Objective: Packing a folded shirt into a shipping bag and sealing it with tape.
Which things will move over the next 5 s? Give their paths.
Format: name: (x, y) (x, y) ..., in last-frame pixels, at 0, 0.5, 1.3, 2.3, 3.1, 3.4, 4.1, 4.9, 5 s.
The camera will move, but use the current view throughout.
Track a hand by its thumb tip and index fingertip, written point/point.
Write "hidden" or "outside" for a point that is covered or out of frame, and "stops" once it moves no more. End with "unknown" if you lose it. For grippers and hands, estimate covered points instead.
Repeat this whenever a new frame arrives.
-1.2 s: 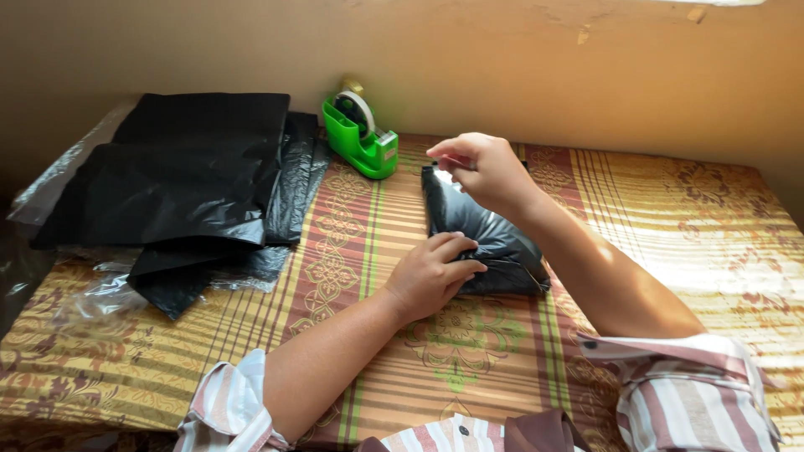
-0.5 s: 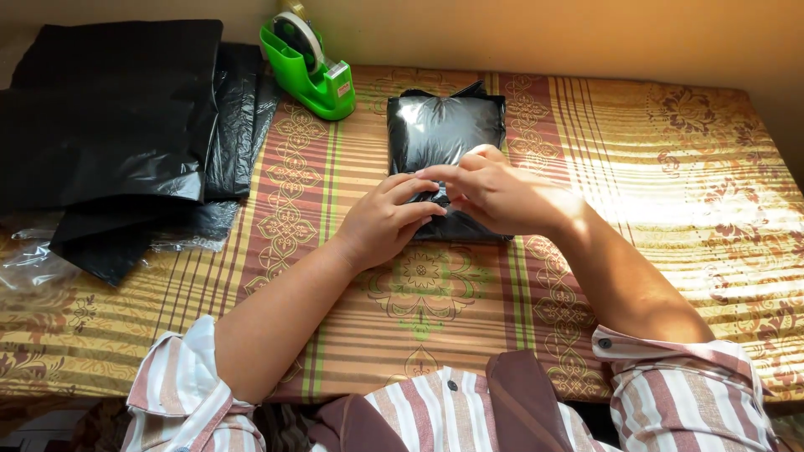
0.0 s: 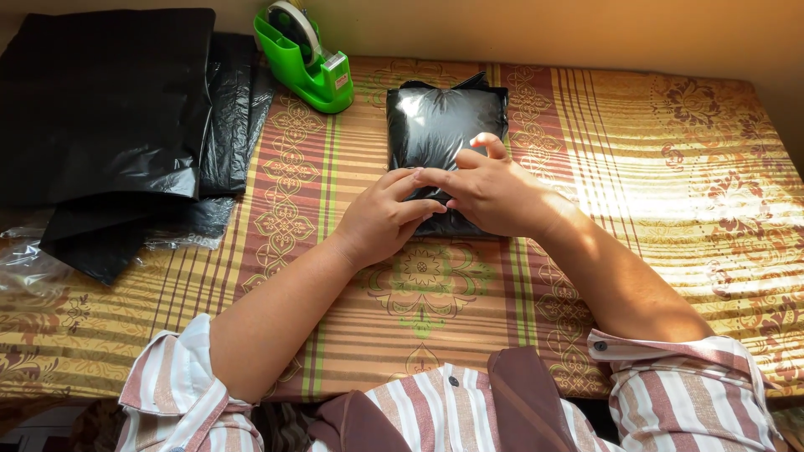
black plastic-wrapped package: (447, 157) (445, 158) (447, 159) (446, 161) (452, 159) (484, 156) (452, 189) (456, 200) (456, 199)
left hand: (428, 217)/(438, 208) (428, 216)/(439, 208) (426, 215)/(433, 205) (426, 215)/(432, 204) (413, 208)/(407, 173) (435, 248)/(445, 209) (343, 172)/(342, 166) (431, 258)/(429, 174) (432, 257)/(429, 173)
right hand: (452, 198)/(419, 176) (455, 191)/(447, 133) (444, 212)/(442, 143) (464, 178)/(446, 146) (491, 173)/(506, 152) (523, 167)/(541, 106) (486, 238)/(461, 141) stops

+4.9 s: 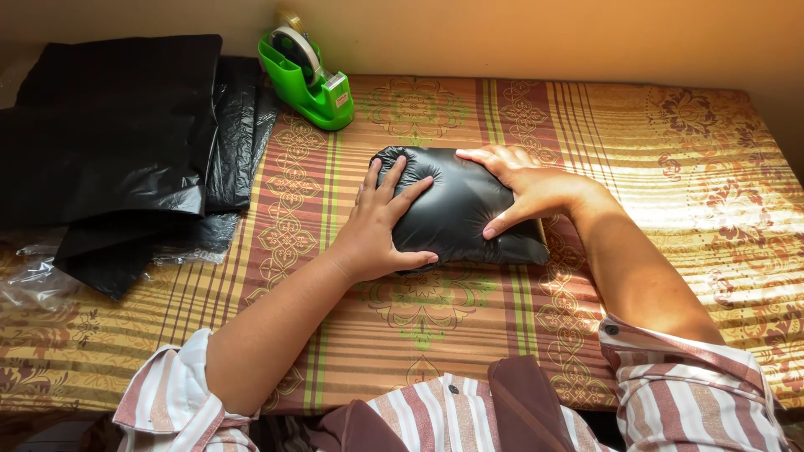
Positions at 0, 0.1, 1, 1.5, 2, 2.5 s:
black plastic-wrapped package: (457, 206) (457, 205) (440, 205) (418, 198) stops
left hand: (433, 263)/(431, 181) (434, 262)/(431, 180) (368, 203)/(362, 189) (390, 193)/(372, 161) (399, 199)/(372, 170) (388, 191)/(368, 162)
right hand: (491, 241)/(458, 154) (491, 241)/(458, 153) (471, 185)/(481, 160) (448, 185)/(463, 143) (450, 178)/(450, 148) (456, 171)/(455, 140)

